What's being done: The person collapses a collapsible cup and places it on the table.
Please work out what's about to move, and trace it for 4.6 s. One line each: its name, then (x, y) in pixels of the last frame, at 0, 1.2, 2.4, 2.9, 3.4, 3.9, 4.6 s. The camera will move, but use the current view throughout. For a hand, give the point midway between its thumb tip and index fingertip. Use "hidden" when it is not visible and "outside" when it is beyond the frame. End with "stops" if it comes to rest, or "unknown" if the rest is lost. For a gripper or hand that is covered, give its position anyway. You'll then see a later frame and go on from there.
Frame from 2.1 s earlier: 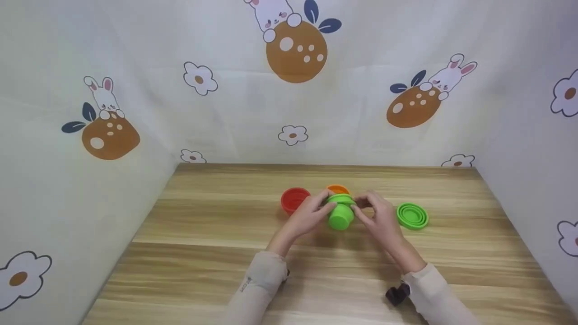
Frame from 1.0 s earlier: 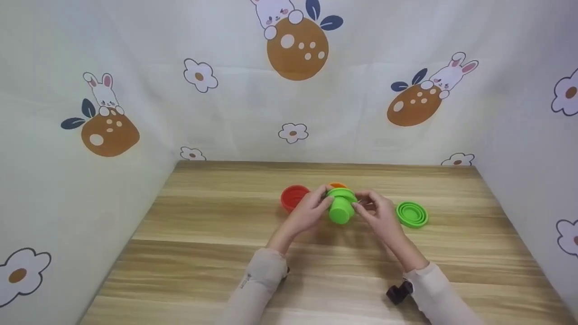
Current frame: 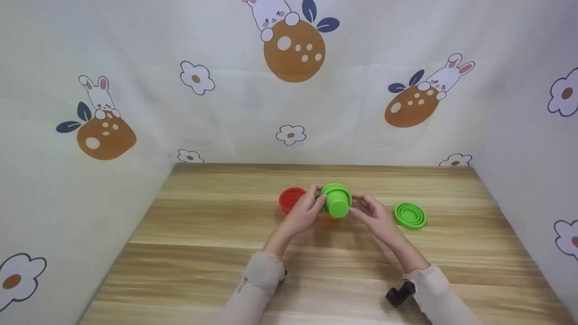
green collapsible cup: (337, 200) (338, 212) (338, 213) (338, 213) (339, 212) (340, 211) (338, 207)
left hand: (325, 197) (330, 210) (329, 212) (330, 212) (329, 211) stops

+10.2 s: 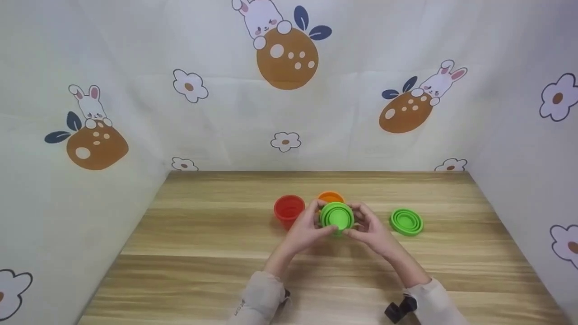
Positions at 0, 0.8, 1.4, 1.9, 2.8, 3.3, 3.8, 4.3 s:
left hand: (332, 220) (330, 219) (328, 220) (327, 222) (325, 215) (325, 209) (327, 211) (330, 212)

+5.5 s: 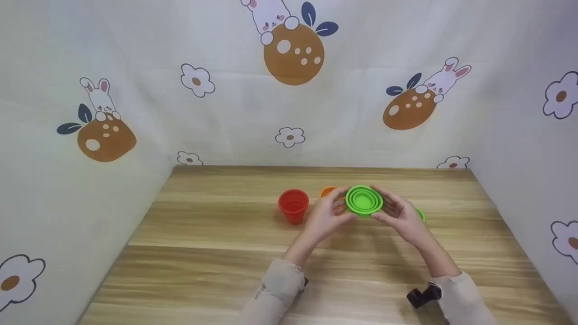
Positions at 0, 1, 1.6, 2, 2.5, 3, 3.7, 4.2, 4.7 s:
green collapsible cup: (364, 200) (380, 200) (382, 201) (379, 206) (376, 213) (373, 217) stops
left hand: (351, 204) (363, 203) (366, 208) (367, 211) (365, 218) (365, 222) (362, 223) (367, 216) (371, 211)
right hand: (368, 203) (385, 203) (386, 205) (383, 209) (380, 214) (378, 220) (379, 220) (380, 216) (375, 210)

